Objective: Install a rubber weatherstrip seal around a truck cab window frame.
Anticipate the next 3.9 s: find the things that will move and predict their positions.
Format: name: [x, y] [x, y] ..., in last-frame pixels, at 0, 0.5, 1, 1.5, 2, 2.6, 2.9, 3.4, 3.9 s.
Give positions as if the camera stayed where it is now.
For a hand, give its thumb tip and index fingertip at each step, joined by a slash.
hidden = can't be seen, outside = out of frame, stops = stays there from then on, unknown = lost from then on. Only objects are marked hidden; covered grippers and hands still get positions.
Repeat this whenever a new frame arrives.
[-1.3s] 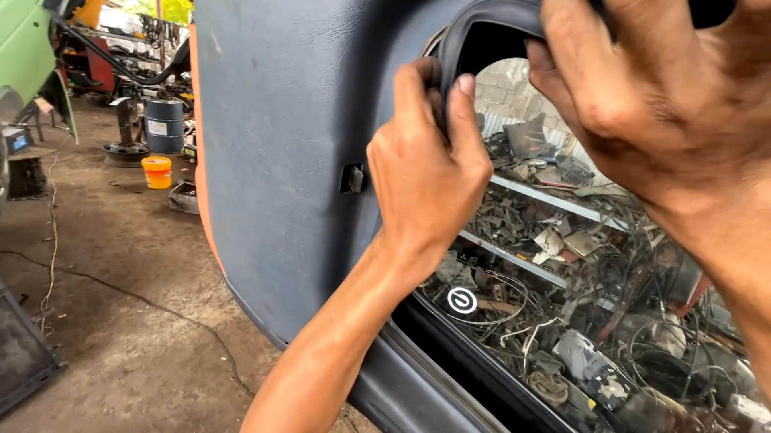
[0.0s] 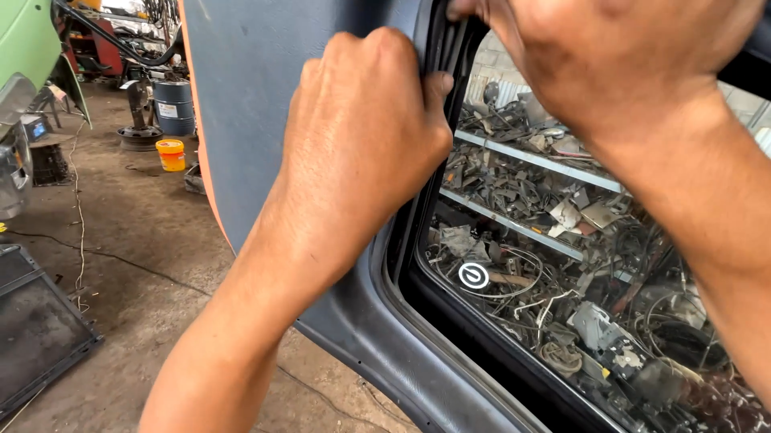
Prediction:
black rubber weatherstrip seal: [431, 180] [416, 199] [397, 163] [392, 156] [391, 174] [386, 176] [393, 178] [391, 182] [391, 200]
left hand: [430, 80]/[394, 97] [401, 82]/[388, 56] [405, 70]/[387, 47] [387, 85]/[340, 90] [378, 108]/[349, 117] [380, 90]/[360, 83] [385, 92]/[352, 108] [384, 93]/outside [392, 83]/outside

